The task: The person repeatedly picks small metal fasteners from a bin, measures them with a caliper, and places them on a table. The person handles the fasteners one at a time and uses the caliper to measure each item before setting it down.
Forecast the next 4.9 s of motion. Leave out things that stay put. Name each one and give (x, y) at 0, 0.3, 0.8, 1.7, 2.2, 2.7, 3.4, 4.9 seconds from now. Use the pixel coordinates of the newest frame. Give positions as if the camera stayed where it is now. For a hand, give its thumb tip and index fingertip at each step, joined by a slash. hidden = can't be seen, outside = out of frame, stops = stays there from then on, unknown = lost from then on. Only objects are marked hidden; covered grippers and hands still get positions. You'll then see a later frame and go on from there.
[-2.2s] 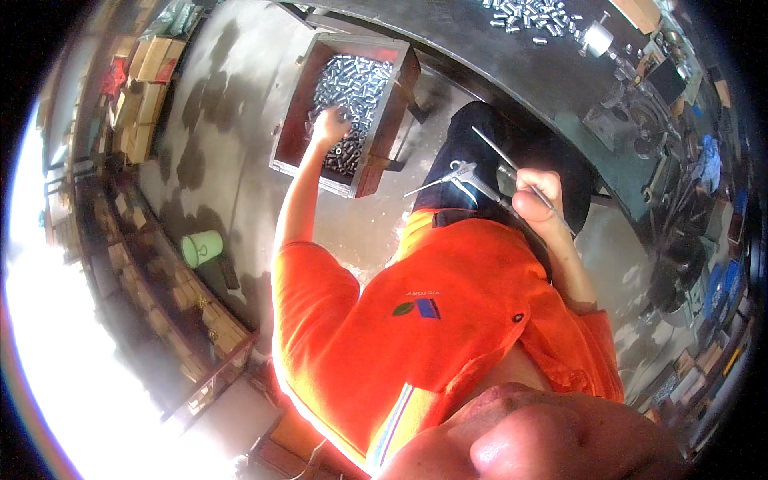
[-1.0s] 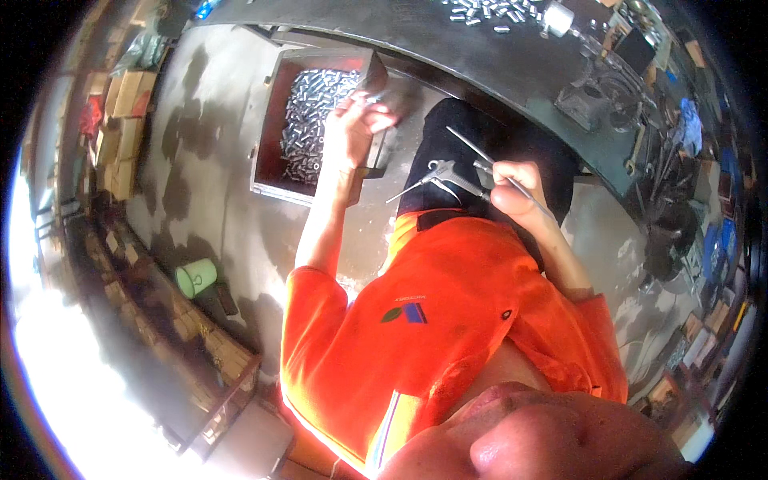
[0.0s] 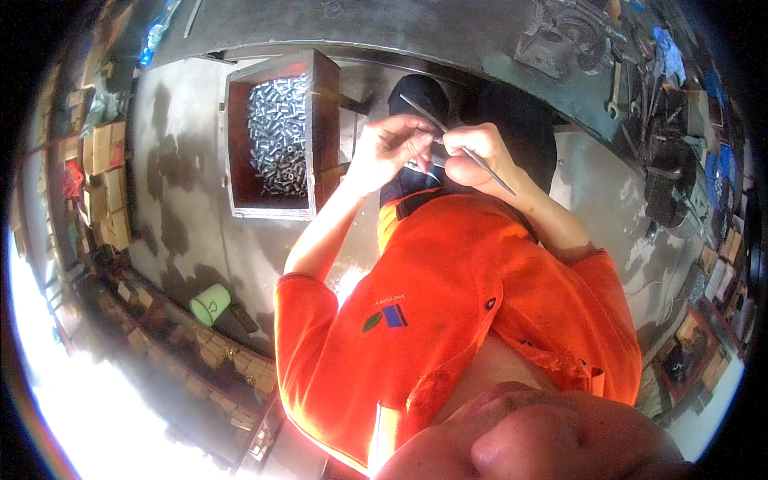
thin metal file: (460, 144) (472, 151) (453, 150) (487, 153) (488, 157) (474, 138) (474, 143) (463, 158)
small silver fastener: (420, 139) (386, 116) (396, 126) hidden hidden hidden hidden hidden
short metal plug gauge: (438, 143) (451, 156) hidden hidden hidden (460, 141) (456, 141) (440, 152)
left hand: (430, 143)/(432, 132) (390, 123)/(388, 108) (408, 133)/(407, 117) (544, 124)/(592, 87) (584, 431)/(629, 395) (271, 130)/(268, 120) (300, 139)/(297, 133) (418, 143)/(428, 144)
right hand: (447, 162)/(464, 158) (470, 181)/(491, 173) (440, 164)/(454, 162) (475, 159)/(492, 156) (471, 165)/(488, 164) (473, 173)/(493, 164) (474, 168)/(492, 160) (453, 175)/(466, 169)

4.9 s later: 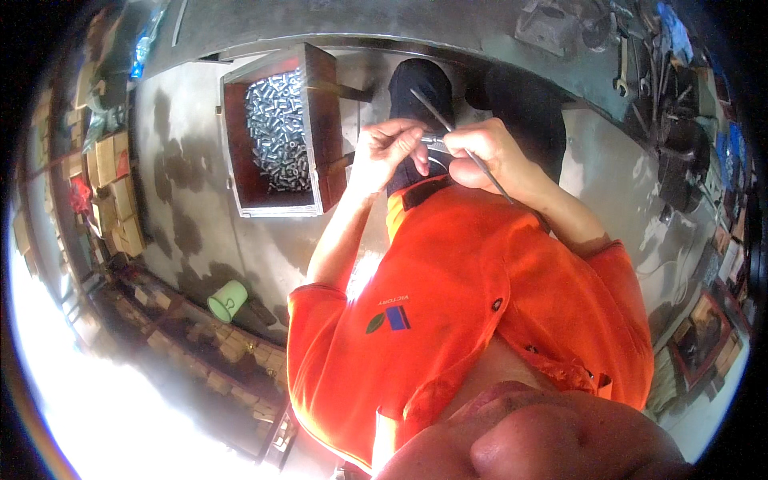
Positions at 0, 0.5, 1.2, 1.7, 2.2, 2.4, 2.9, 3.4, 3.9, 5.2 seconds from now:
thin metal file: (466, 146) (479, 134) (462, 139) (467, 135) (483, 129) (490, 128) (476, 117) (475, 131) (468, 153) (472, 155)
small silver fastener: (426, 139) (407, 121) (433, 140) (438, 131) (440, 85) (435, 93) (364, 125) (383, 154) (399, 134) (377, 133)
short metal plug gauge: (442, 142) (453, 130) (445, 144) (449, 135) (455, 126) (457, 123) (462, 116) (455, 124) hidden hidden
left hand: (418, 133)/(429, 133) (417, 130)/(417, 117) (426, 128)/(444, 132) (429, 124)/(442, 123) (424, 84)/(444, 78) (420, 83)/(444, 85) (368, 126)/(378, 124) (388, 149)/(387, 148) (405, 126)/(408, 130) (376, 122)/(380, 130)
right hand: (457, 165)/(470, 158) (473, 157)/(491, 152) (457, 162)/(459, 161) (458, 153)/(472, 156) (460, 139)/(478, 140) (465, 145)/(484, 145) (473, 135)/(488, 136) (462, 135)/(466, 137) (474, 185)/(479, 169) (471, 180)/(480, 171)

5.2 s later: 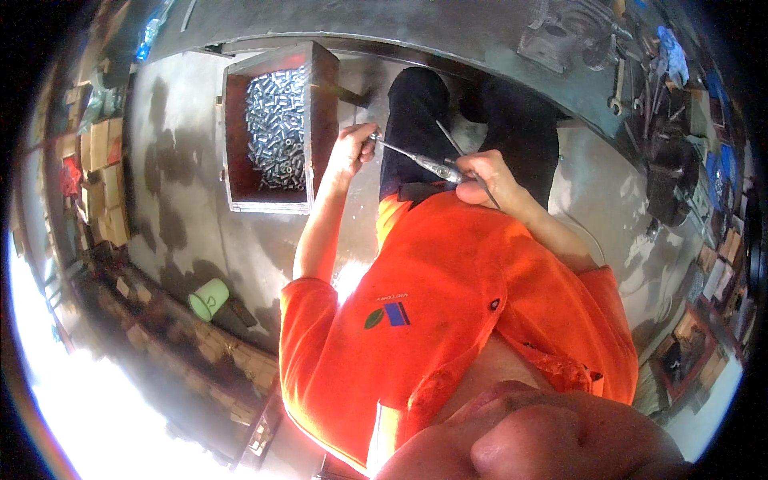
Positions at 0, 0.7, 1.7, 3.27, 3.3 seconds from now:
thin metal file: (468, 163) (463, 135) (473, 140) (488, 127) (486, 127)
silver air blow gun: (437, 168) (437, 138) stops
small silver fastener: (374, 137) (405, 126) (381, 109) hidden hidden
short metal plug gauge: hidden (442, 131) (461, 144) (475, 129) (473, 129)
left hand: (374, 126)/(378, 134) (393, 121)/(408, 119) (395, 114)/(389, 102) (283, 82)/(280, 82) (277, 99)/(275, 100)
right hand: (465, 187)/(474, 178) (456, 162)/(471, 153) (478, 171)/(495, 171) (489, 150)/(510, 152) (486, 151)/(507, 152)

